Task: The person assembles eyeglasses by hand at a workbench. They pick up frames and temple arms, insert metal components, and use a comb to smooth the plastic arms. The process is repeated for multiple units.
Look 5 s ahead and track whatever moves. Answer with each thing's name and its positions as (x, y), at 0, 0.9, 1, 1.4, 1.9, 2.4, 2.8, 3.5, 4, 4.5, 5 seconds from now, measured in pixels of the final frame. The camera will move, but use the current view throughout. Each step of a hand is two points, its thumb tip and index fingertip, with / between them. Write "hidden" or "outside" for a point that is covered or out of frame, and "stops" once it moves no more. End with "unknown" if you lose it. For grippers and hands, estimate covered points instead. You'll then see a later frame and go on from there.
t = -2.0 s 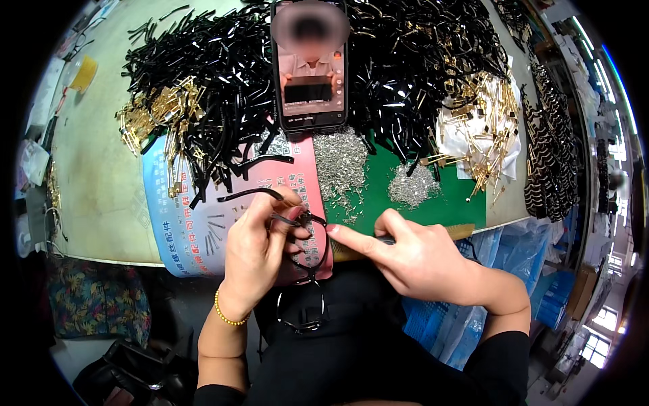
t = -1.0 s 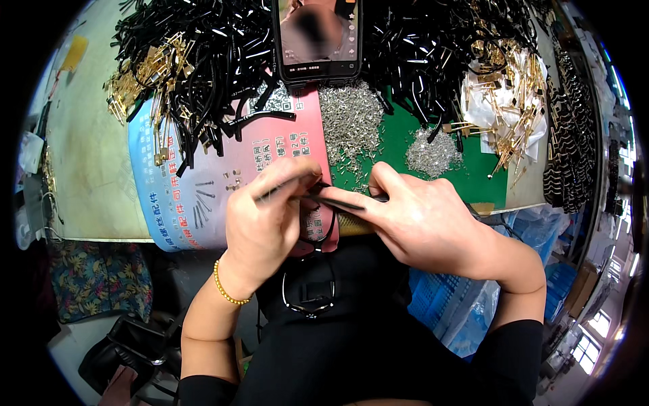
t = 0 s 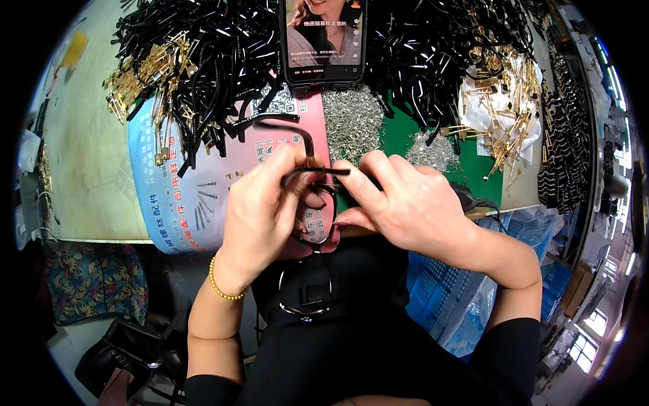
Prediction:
black eyeglass frame: (313, 252) (286, 182) (286, 182) (288, 157) (293, 158) (293, 161) (289, 160) (294, 159) (297, 158) (112, 221) (86, 194)
black and gold temple arm: (299, 132) (231, 75) (231, 75) (203, 77) (218, 63) (208, 76) (201, 83) (212, 74) (221, 69) (43, 189) (96, 132)
black and gold temple arm: (314, 170) (208, 254) (199, 257) (289, 288) (272, 287) (275, 301) (271, 299) (283, 296) (281, 293) (130, 218) (69, 165)
black electric screwdriver: (431, 195) (434, 218) (434, 215) (420, 230) (421, 226) (425, 223) (425, 220) (421, 222) (423, 223) (402, 256) (384, 267)
left hand: (306, 175)/(309, 169) (237, 228)/(234, 216) (237, 230)/(233, 221) (298, 246)/(292, 249) (296, 244)/(292, 245) (298, 248)/(294, 249) (294, 247)/(296, 244) (299, 252)/(296, 243) (295, 250)/(293, 244) (117, 275)/(121, 262) (149, 105)/(141, 100)
right hand: (350, 206)/(346, 172) (403, 222)/(357, 192) (402, 221)/(357, 190) (374, 246)/(325, 215) (371, 245)/(329, 219) (366, 245)/(329, 222) (368, 244)/(323, 225) (370, 246)/(326, 224) (351, 241)/(325, 214) (359, 268)/(352, 233) (352, 278)/(330, 241)

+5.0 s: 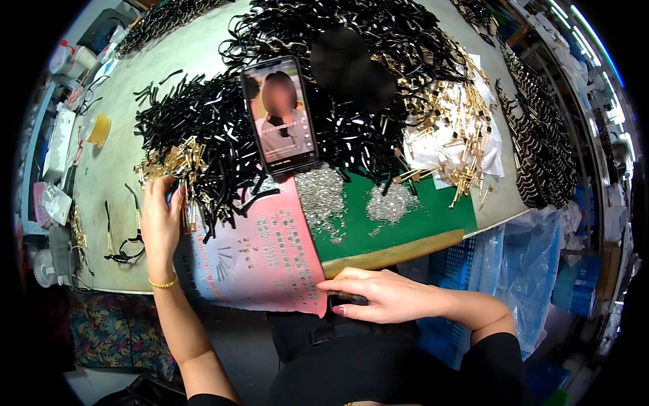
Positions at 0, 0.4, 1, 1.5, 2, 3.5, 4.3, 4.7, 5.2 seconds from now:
black electric screwdriver: (370, 300) (433, 220) (436, 155) (480, 181) (425, 262) (421, 283) (435, 249) (429, 251) (417, 288)
black and gold temple arm: hidden hidden hidden hidden (362, 262) (371, 283) (351, 231) (339, 223) (351, 229)
left hand: (174, 190)/(167, 185) (172, 182)/(167, 183) (190, 205)/(190, 200) (162, 191)/(159, 193) (339, 269)/(347, 259) (343, 296)/(360, 273) (346, 267)/(342, 236) (333, 257)/(338, 250) (338, 259)/(337, 243)
right hand: (342, 311)/(323, 285) (402, 212)/(403, 203) (426, 159)/(430, 150) (458, 176)/(458, 170) (392, 265)/(375, 248) (390, 293)/(382, 268) (408, 254)/(383, 234) (392, 254)/(368, 230) (373, 265)/(358, 246)

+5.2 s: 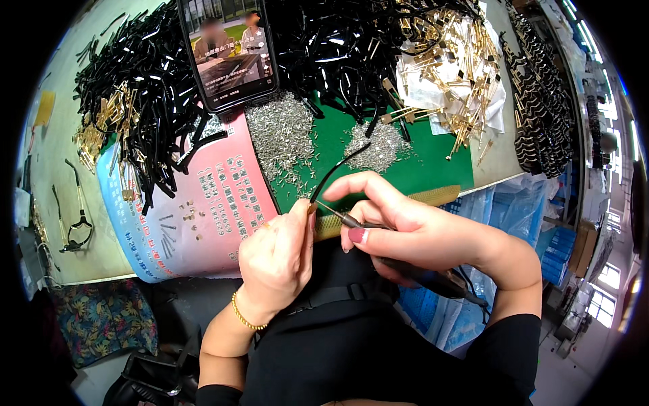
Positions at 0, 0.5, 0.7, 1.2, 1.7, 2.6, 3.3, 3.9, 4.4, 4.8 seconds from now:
black electric screwdriver: (411, 264) (308, 187) (285, 149) (383, 204) (427, 229) (405, 232) (427, 212) (428, 206) stops
black and gold temple arm: (324, 180) (97, 182) (116, 162) hidden hidden (316, 325) (272, 283) (281, 281) (265, 302) (262, 291)
black and gold temple arm: hidden hidden hidden (324, 192) (402, 215) (376, 227) (306, 160) (328, 163) (302, 195) (300, 187)
left hand: (307, 220)/(306, 200) (133, 207)/(132, 186) (131, 184)/(136, 168) (119, 153)/(113, 154) (186, 206)/(181, 199) (345, 260)/(349, 251) (302, 206)/(310, 192) (326, 206)/(333, 203) (301, 227)/(308, 222) (301, 219)/(305, 213)
right hand: (355, 234)/(333, 203) (271, 191)/(262, 163) (239, 154)/(233, 138) (345, 223)/(342, 197) (393, 228)/(401, 217) (369, 233)/(369, 219) (360, 213)/(348, 159) (394, 204)/(368, 178) (397, 202)/(370, 177) (395, 201)/(364, 176)

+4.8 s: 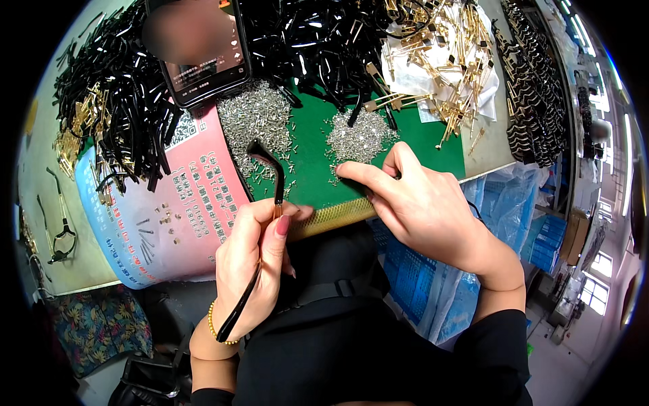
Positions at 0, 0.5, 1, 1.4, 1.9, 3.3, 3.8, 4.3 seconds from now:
black electric screwdriver: (416, 198) (417, 199) (417, 198) (394, 219) (394, 263) (325, 263) (395, 201) (385, 200)
black and gold temple arm: (244, 296) (257, 299) (242, 305) (239, 267) (316, 280) (195, 286) (128, 266) (140, 196)
black and gold temple arm: (279, 183) (302, 177) (263, 189) (281, 163) (299, 168) (175, 169) (92, 221) (122, 169)
black eyeglass frame: hidden hidden hidden hidden hidden (237, 260) (231, 230) (237, 233)
left hand: (281, 217)/(286, 211) (302, 220)/(306, 212) (269, 225)/(274, 212) (275, 214)/(284, 198) (281, 215)/(278, 192) (193, 208)/(203, 195) (144, 212)/(151, 189) (173, 177)/(178, 164)
right hand: (382, 194)/(348, 168) (383, 199)/(350, 175) (384, 199)/(347, 172) (357, 218)/(321, 182) (332, 235)/(312, 196) (292, 258)/(275, 230) (344, 210)/(300, 186) (349, 209)/(289, 188)

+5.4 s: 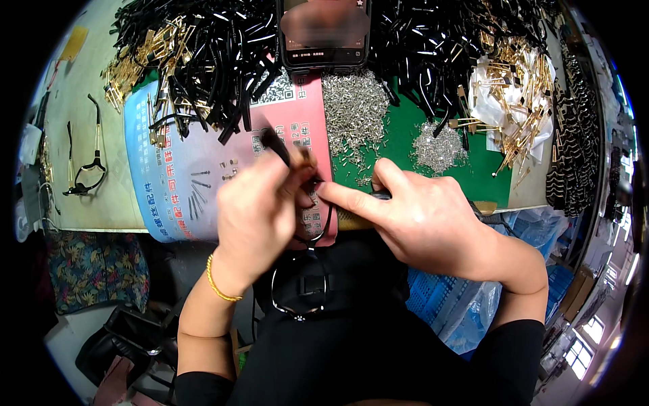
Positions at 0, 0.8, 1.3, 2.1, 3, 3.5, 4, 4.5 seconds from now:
black electric screwdriver: (421, 203) (416, 198) (428, 187) (430, 189) (445, 214) (446, 209) (429, 221) (429, 219)
black and gold temple arm: (276, 145) (267, 147) (279, 140) (289, 144) (156, 223) (250, 315) (255, 282) (265, 289)
black and gold temple arm: (289, 137) (273, 143) (287, 133) (294, 134) (220, 26) (220, 26) (195, 58) (175, 72)
black eyeglass frame: (307, 250) (309, 246) (308, 248) (308, 249) (281, 160) (281, 160) (289, 147) (291, 145)
left hand: (295, 177)/(305, 161) (299, 171)/(299, 159) (298, 173)/(305, 154) (300, 174)/(306, 157) (177, 204)/(174, 187) (289, 264)/(267, 267) (304, 242)/(287, 238) (303, 242)/(292, 235)
right hand: (388, 214)/(336, 189) (378, 206)/(327, 181) (356, 191)/(340, 164) (367, 193)/(346, 164) (416, 211)/(378, 176) (413, 215)/(369, 173) (368, 240)/(328, 209) (374, 238)/(317, 217)

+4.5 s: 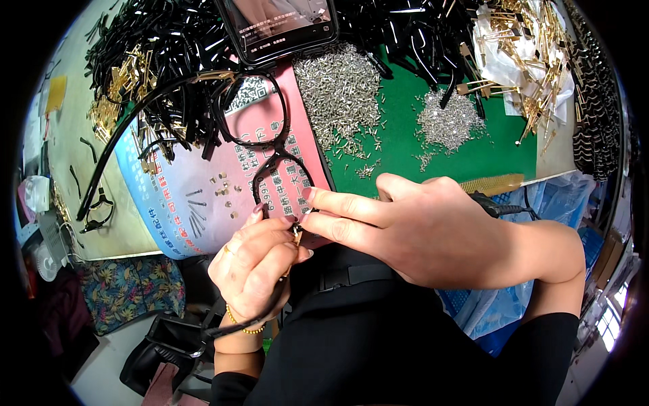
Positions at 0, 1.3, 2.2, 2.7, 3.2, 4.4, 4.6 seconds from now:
black electric screwdriver: (446, 205) (452, 192) (430, 201) (388, 219) (458, 196) (483, 188) (477, 175)
black and gold temple arm: (274, 299) (274, 293) (73, 203) stops
black and gold temple arm: (142, 104) (147, 105) (96, 154) hidden hidden (85, 163) (85, 163)
black eyeglass frame: (275, 148) (281, 145) (97, 212) stops
bunch of gold metal temple pieces: (124, 91) (124, 91) (124, 91) (124, 91) (142, 84) (117, 112) (117, 112)
left hand: (310, 245)/(294, 243) (307, 237)/(293, 237) (104, 184)/(93, 196) (118, 124)/(95, 120) (136, 100)/(110, 87) (132, 59)/(121, 41) (141, 34)/(129, 28)
right hand: (387, 231)/(319, 218) (357, 226)/(323, 204) (400, 201)/(389, 182) (353, 235)/(340, 207) (425, 214)/(410, 199) (472, 166)/(451, 153) (461, 153)/(441, 142)

